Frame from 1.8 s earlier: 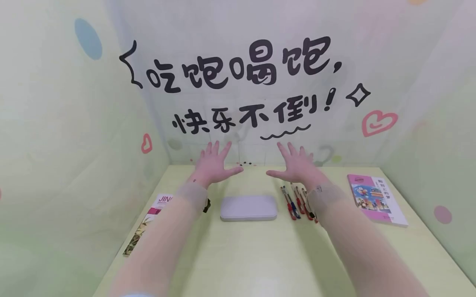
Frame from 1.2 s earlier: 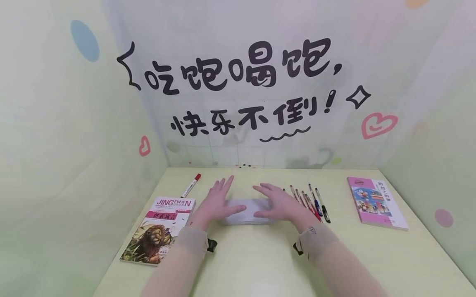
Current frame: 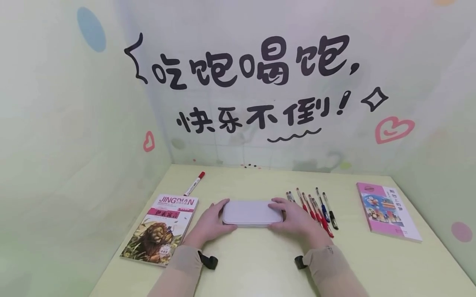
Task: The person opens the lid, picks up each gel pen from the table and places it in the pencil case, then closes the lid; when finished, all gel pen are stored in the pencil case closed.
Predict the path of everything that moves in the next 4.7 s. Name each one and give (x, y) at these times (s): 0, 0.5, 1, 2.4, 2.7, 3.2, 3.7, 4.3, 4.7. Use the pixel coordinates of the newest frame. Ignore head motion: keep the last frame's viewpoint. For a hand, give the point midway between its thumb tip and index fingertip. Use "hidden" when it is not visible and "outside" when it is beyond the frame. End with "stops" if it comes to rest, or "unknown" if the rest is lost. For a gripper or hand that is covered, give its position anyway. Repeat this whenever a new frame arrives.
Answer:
black gel pen: (330, 211) (330, 211) (330, 211) (330, 211) (330, 211) (330, 211) (332, 209) (332, 208) (323, 196)
right hand: (270, 216) (271, 212) (279, 202) (295, 196) (320, 201) (335, 212) (338, 217) (339, 215) (328, 205)

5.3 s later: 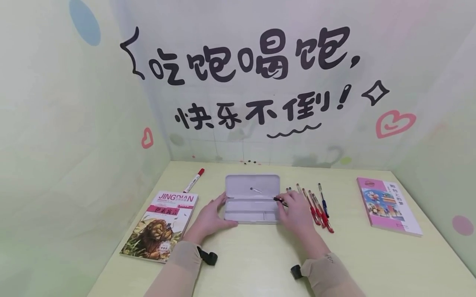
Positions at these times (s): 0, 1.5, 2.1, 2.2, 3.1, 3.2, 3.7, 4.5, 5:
black gel pen: (270, 196) (248, 210) stops
right hand: (279, 202) (257, 211) (275, 200) (285, 197) (326, 203) (327, 204) (329, 208) (329, 208) (328, 201)

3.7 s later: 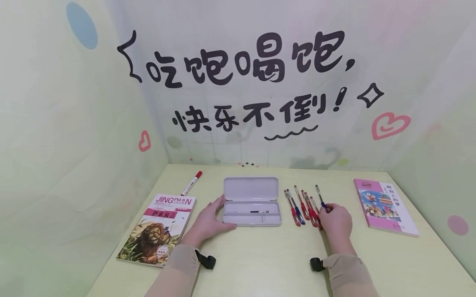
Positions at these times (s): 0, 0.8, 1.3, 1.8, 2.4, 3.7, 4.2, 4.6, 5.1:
blue gel pen: (322, 200) (321, 200) (319, 194) (297, 186) (257, 200) (249, 208) stops
right hand: (327, 210) (327, 209) (325, 202) (303, 193) (268, 204) (261, 209) (274, 205) (295, 200) (317, 204)

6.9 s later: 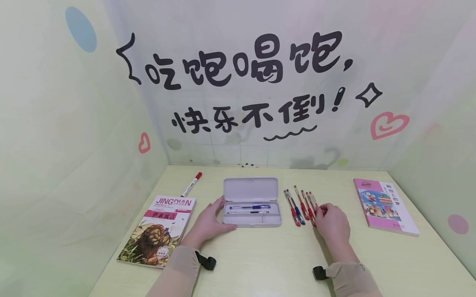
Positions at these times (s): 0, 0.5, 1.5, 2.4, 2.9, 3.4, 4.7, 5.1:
red gel pen: (317, 206) (294, 199) (246, 204) (244, 210) (249, 210) stops
right hand: (321, 211) (297, 202) (251, 210) (249, 211) (270, 199) (302, 199) (321, 215) (322, 215)

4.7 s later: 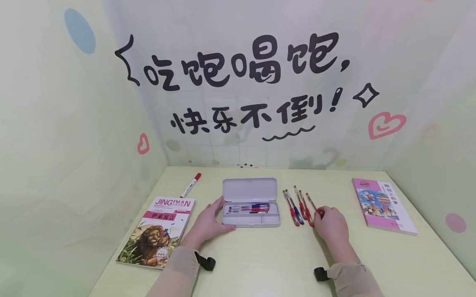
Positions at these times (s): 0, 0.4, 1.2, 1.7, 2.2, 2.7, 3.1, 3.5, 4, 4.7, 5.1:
red gel pen: (315, 208) (315, 207) (307, 196) (276, 196) (252, 201) (244, 207) (243, 209) (243, 211) (248, 212) stops
right hand: (320, 215) (320, 215) (312, 203) (282, 201) (260, 206) (251, 210) (250, 211) (251, 209) (269, 201) (305, 203) (311, 208)

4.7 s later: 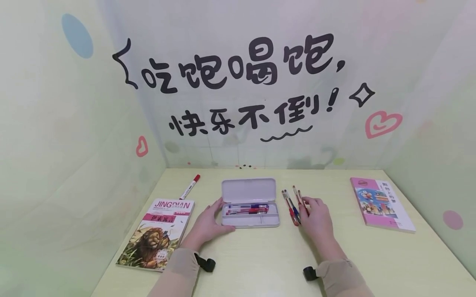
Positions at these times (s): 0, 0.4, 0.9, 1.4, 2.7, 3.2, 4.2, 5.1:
red gel pen: (301, 199) (301, 199) (304, 205) (305, 205) (258, 196) (243, 205) (246, 208) (246, 208)
right hand: (304, 203) (310, 207) (312, 213) (312, 214) (268, 202) (253, 207) (258, 204) (298, 201)

